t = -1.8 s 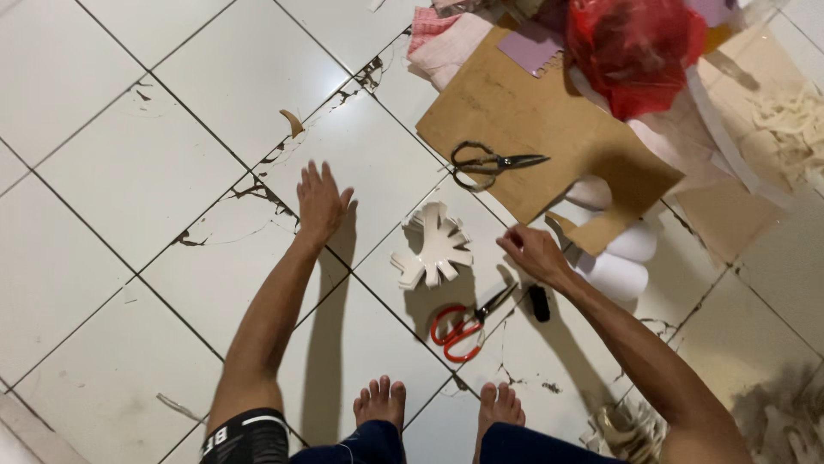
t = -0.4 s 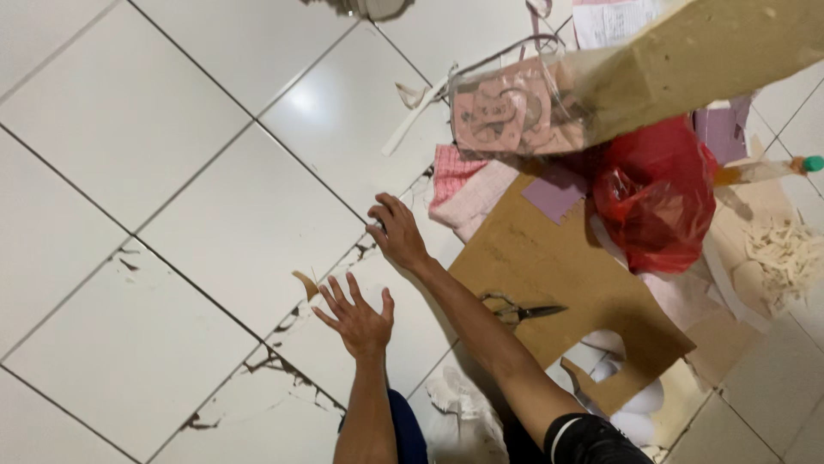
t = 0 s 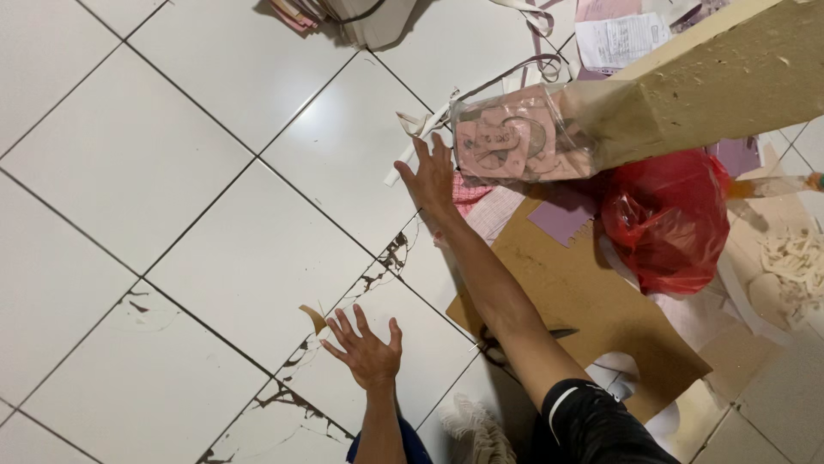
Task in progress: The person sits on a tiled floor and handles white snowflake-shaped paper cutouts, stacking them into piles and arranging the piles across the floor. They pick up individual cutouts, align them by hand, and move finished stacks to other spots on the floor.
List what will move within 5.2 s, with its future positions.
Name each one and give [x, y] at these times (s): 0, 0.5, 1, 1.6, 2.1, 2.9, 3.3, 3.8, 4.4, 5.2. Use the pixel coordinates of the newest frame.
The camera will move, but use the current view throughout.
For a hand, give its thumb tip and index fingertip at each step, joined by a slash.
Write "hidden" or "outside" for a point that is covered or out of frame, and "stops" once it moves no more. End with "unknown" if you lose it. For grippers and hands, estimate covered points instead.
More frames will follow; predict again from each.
long white and mauve strip: [448, 106] [445, 111] [373, 144] [346, 175] [397, 226] [506, 427] outside outside [529, 456] outside
small crumpled white scrap: [412, 124] [412, 124] [309, 246] [308, 247] [308, 247] [308, 247] [308, 247] hidden hidden hidden
left hand: [391, 319]/[353, 304] [392, 318]/[352, 302] [392, 319]/[355, 304] [394, 311]/[354, 298] [390, 302]/[349, 288] [269, 403]/[278, 392] outside outside [354, 456]/[327, 440] [483, 428]/[465, 402]
right hand: [394, 161]/[414, 129] [405, 144]/[408, 136] [367, 285]/[366, 265] [338, 230]/[335, 220] [382, 305]/[393, 292] outside unknown

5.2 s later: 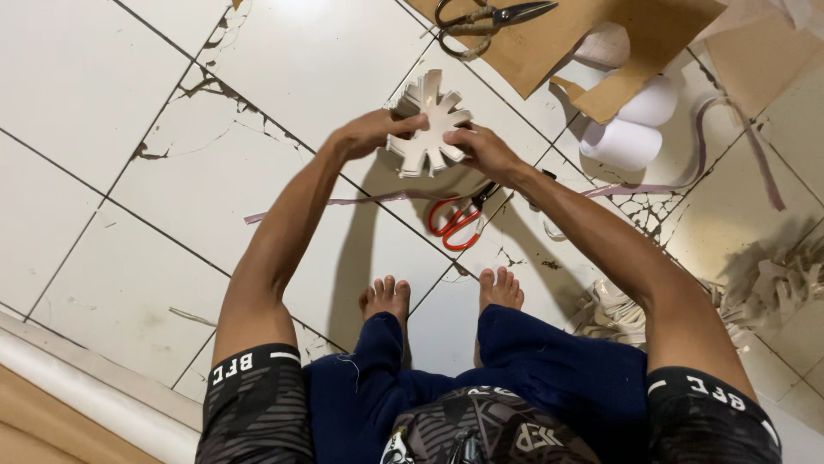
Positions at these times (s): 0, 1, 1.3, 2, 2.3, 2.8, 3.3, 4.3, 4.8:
long white and mauve strip: [592, 193] [592, 193] [535, 201] [545, 205] [557, 201] [574, 197] [567, 200] stops
neat stack of white snowflake cutouts: [429, 125] [386, 198] [386, 200] [383, 208] [387, 206] [390, 207] [394, 201] [412, 203] [410, 197]
left hand: [433, 118]/[428, 134] [371, 193]/[370, 195] [321, 203]/[319, 192] [390, 204]/[398, 196] [390, 206]/[395, 199] [389, 213]/[396, 201] [398, 206]/[402, 197] [423, 173]/[427, 176] [399, 161]/[408, 155]
right hand: [444, 131]/[435, 129] [405, 206]/[415, 209] [407, 207]/[416, 210] [420, 178]/[416, 184] [451, 199]/[456, 182] [450, 165]/[455, 161] [435, 177]/[441, 183] [423, 193]/[412, 183] [420, 168]/[414, 176]

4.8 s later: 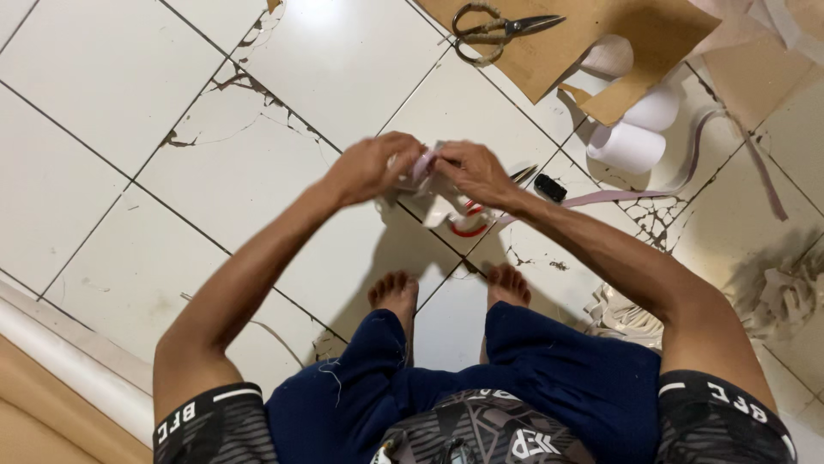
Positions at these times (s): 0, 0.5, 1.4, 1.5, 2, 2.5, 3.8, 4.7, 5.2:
neat stack of white snowflake cutouts: [425, 187] [429, 189] [439, 186] [440, 185] [444, 182] [446, 179] [434, 186] hidden hidden
left hand: [415, 154]/[423, 152] [425, 179]/[431, 163] [427, 191]/[425, 179] [423, 193]/[421, 178] [427, 182]/[428, 165] [429, 175]/[427, 157] [380, 161]/[375, 135] outside unknown
right hand: [434, 164]/[427, 172] [442, 170]/[447, 177] [440, 169]/[439, 179] [441, 169]/[441, 179] [440, 176]/[445, 166] [456, 182]/[451, 156] [486, 104]/[494, 63] unknown

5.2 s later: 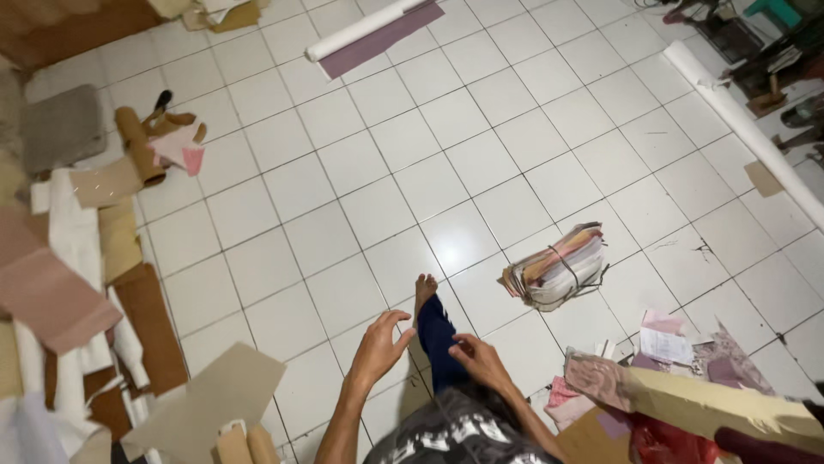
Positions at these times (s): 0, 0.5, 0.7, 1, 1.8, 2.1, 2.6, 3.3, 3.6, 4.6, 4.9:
left hand: [408, 331]/[401, 316] [367, 189]/[360, 185] [368, 124]/[361, 123] outside outside outside outside outside outside outside outside
right hand: [451, 349]/[455, 335] [436, 106]/[440, 102] [434, 94]/[444, 92] [448, 45]/[460, 58] outside outside outside outside outside outside outside

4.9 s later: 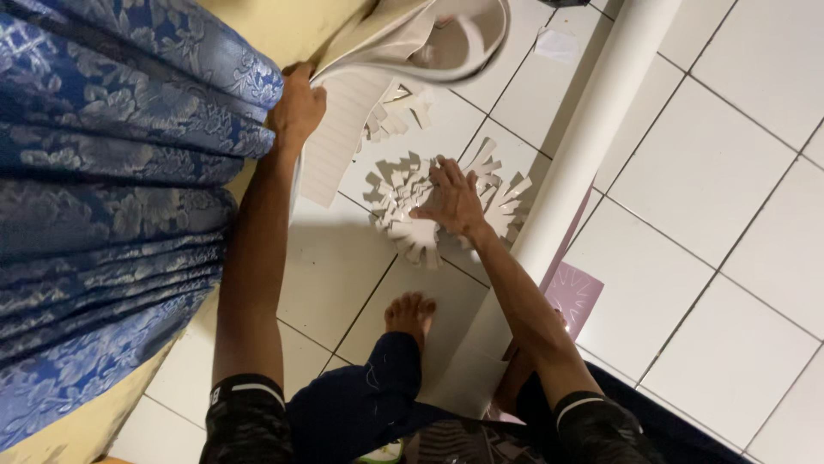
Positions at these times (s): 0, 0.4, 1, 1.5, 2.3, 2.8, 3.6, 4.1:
large folded cream sheet: [386, 62] [397, 76] [366, 149] stops
left hand: [334, 74]/[323, 44] [379, 136]/[346, 65] [427, 233]/[396, 166] [426, 232]/[388, 188] [435, 220]/[416, 171] [455, 223]/[452, 219] [459, 225]/[459, 216] [469, 186]/[472, 178]
right hand: [390, 214]/[421, 150] [387, 228]/[421, 154] [475, 236]/[475, 190] [474, 234]/[485, 218] [481, 217]/[489, 200] [454, 219]/[456, 214] [467, 245]/[458, 226] [466, 201]/[466, 153]

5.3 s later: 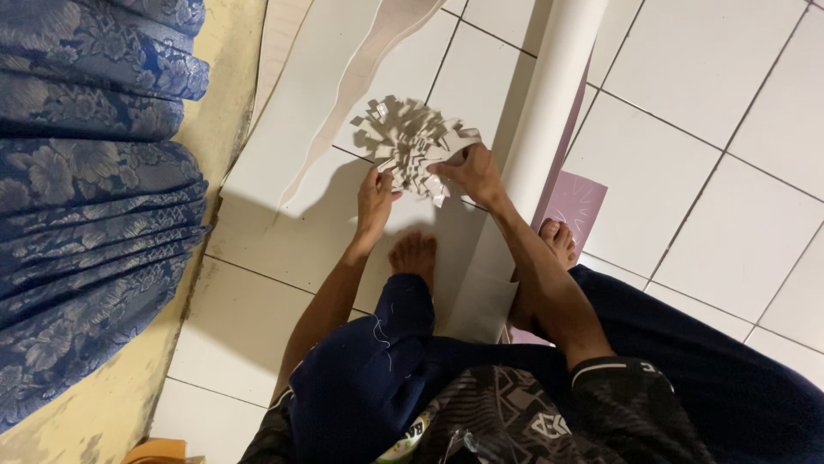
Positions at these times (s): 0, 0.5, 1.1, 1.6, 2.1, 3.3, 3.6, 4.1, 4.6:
large folded cream sheet: [324, 84] [324, 84] [324, 84] [324, 84] [324, 84] [324, 84] [369, 17] [458, 33] [433, 42]
loose pile of white snowflake cutouts: [416, 148] [497, 132] [471, 133] [416, 150] [457, 137] [428, 148] [431, 149] [441, 157] [431, 151]
left hand: [392, 161]/[396, 163] [391, 158]/[395, 148] [394, 161]/[396, 159] [401, 160]/[403, 158] [424, 159]/[395, 138] [390, 97]/[342, 67] [338, 76]/[261, 44] [398, 115]/[424, 79] [388, 95]/[389, 54]
right hand: [424, 168]/[441, 168] [501, 113]/[500, 146] [468, 124]/[469, 132] [420, 165]/[444, 182] [453, 142]/[459, 144] [428, 151]/[436, 151] [426, 153]/[446, 163] [432, 153]/[448, 147] [432, 156]/[446, 152]

